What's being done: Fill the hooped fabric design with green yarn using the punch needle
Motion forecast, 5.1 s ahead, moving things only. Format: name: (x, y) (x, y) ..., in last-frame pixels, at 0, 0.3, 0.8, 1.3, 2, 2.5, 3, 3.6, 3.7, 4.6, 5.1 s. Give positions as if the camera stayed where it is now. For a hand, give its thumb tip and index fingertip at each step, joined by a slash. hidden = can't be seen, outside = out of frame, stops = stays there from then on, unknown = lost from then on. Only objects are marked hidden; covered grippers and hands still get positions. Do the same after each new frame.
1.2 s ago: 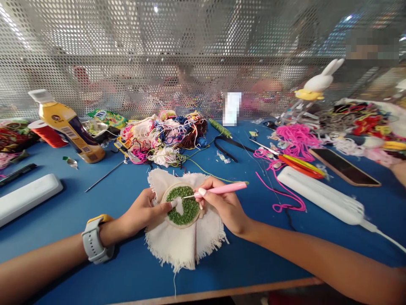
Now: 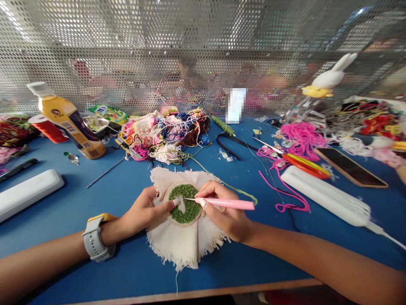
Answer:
embroidery hoop with white fabric and green design: (185, 205) (184, 206) (185, 206) (184, 207) (186, 188) (183, 193) (183, 193) (183, 193) (183, 193) (190, 199) (186, 198)
pink punch needle: (223, 202) (207, 208) (226, 217) (213, 212) (207, 190) (202, 197) (202, 198) (203, 195) (203, 194) (216, 205) (218, 208)
green yarn strand: (219, 180) (214, 180) (222, 190) (221, 189) (217, 168) (206, 166) (207, 162) (228, 168) stops
left hand: (179, 201)/(179, 203) (180, 203)/(181, 200) (181, 200)/(182, 200) (179, 203)/(182, 201) (185, 178)/(185, 178) (181, 160)/(196, 150) (205, 136)/(207, 136) (173, 175)/(173, 171) (169, 181)/(171, 173) (186, 184)/(182, 178) (178, 177)/(176, 174)
right hand: (200, 201)/(199, 201) (193, 205)/(188, 207) (202, 211)/(202, 210) (195, 209)/(192, 210) (189, 184)/(191, 186) (188, 195)/(186, 192) (188, 195)/(188, 196) (189, 192)/(189, 192) (189, 191)/(189, 192) (198, 197)/(194, 198) (199, 201)/(193, 198)

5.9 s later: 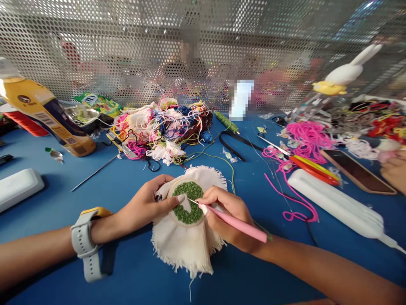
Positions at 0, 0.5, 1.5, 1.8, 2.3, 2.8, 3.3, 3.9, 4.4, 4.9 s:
pink punch needle: (232, 221) (238, 224) (238, 230) (237, 229) (238, 238) (238, 236) (216, 234) (238, 240) (223, 238) (233, 242)
green yarn strand: (233, 174) (233, 175) (229, 177) (228, 176) (226, 180) (226, 179) (227, 183) (230, 186) (227, 183) (232, 191)
right hand: (204, 209)/(203, 210) (209, 209)/(213, 216) (207, 215)/(212, 220) (209, 215)/(212, 220) (210, 220)/(210, 225) (210, 221)/(211, 225) (198, 217)/(191, 217) (210, 222)/(210, 228) (200, 218)/(195, 221) (205, 218)/(210, 231)

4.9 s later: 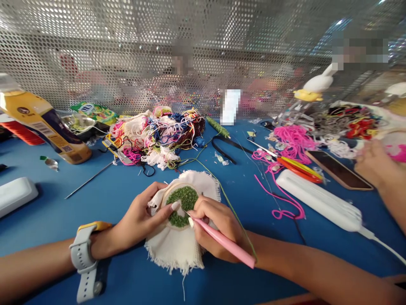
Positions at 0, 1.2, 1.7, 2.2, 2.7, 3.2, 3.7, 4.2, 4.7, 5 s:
pink punch needle: (222, 240) (227, 240) (212, 238) (228, 240) (209, 237) (229, 234) (224, 235) (226, 236) (230, 236) (228, 241)
right hand: (197, 219)/(201, 230) (199, 225)/(201, 229) (188, 221)/(194, 233) (197, 219)/(203, 236) (189, 220)/(189, 225) (201, 220)/(205, 226) (198, 221)/(200, 227) (196, 217)/(203, 237) (199, 216)/(200, 229) (201, 217)/(201, 230)

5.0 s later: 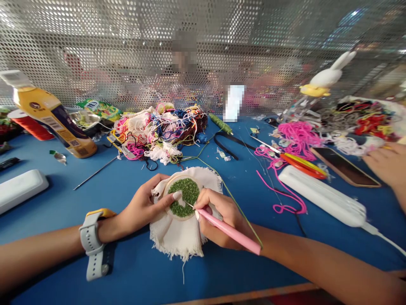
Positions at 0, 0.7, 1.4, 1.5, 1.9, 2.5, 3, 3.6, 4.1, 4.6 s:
pink punch needle: (227, 229) (230, 223) (225, 226) (224, 226) (221, 222) (214, 233) (230, 221) (232, 224) (217, 225) (228, 216)
green yarn strand: (226, 186) (226, 184) (226, 185) (226, 185) (226, 185) (230, 192) (229, 190) (232, 192) (229, 192) (232, 191)
left hand: (178, 194)/(177, 185) (177, 194)/(176, 186) (177, 194)/(178, 185) (177, 195)/(178, 184) (178, 195)/(179, 185) (177, 204)/(185, 193) (179, 196)/(180, 194) (179, 197)/(179, 196) (178, 196)/(181, 195) (179, 196)/(181, 194)
right hand: (202, 206)/(201, 219) (204, 211)/(198, 216) (201, 211)/(197, 218) (199, 211)/(194, 218) (200, 214)/(188, 213) (195, 213)/(187, 215) (202, 208)/(207, 214) (205, 211)/(205, 211) (196, 211)/(190, 213) (200, 207)/(197, 209)

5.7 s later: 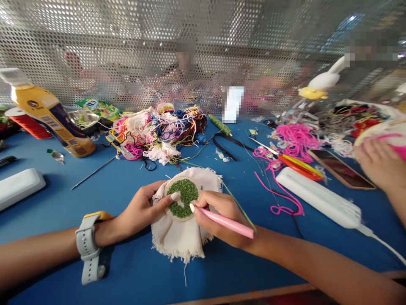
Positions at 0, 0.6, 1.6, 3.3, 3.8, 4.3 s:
embroidery hoop with white fabric and green design: (183, 198) (183, 199) (182, 196) (184, 188) stops
pink punch needle: (224, 221) (214, 224) (209, 208) hidden (223, 206) hidden
green yarn strand: (232, 195) (235, 200) (224, 185) hidden (227, 183) hidden
left hand: (178, 197)/(181, 194) (177, 197)/(176, 184) (181, 177)/(180, 171) (181, 178)/(186, 171) (183, 180)/(187, 175) (180, 177)/(188, 169)
right hand: (197, 208)/(204, 217) (200, 211)/(186, 211) (194, 199)/(191, 203) unknown

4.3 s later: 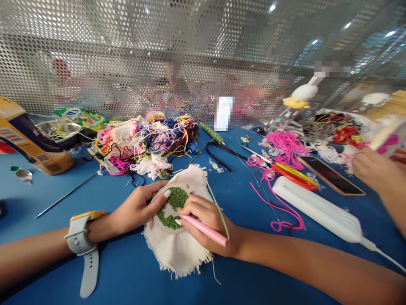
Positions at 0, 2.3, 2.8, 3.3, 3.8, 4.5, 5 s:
pink punch needle: hidden (216, 247) (213, 230) (212, 233) (213, 238) (210, 242) (206, 242)
green yarn strand: hidden (224, 214) (222, 200) (221, 204) (221, 207) (223, 210) (222, 211)

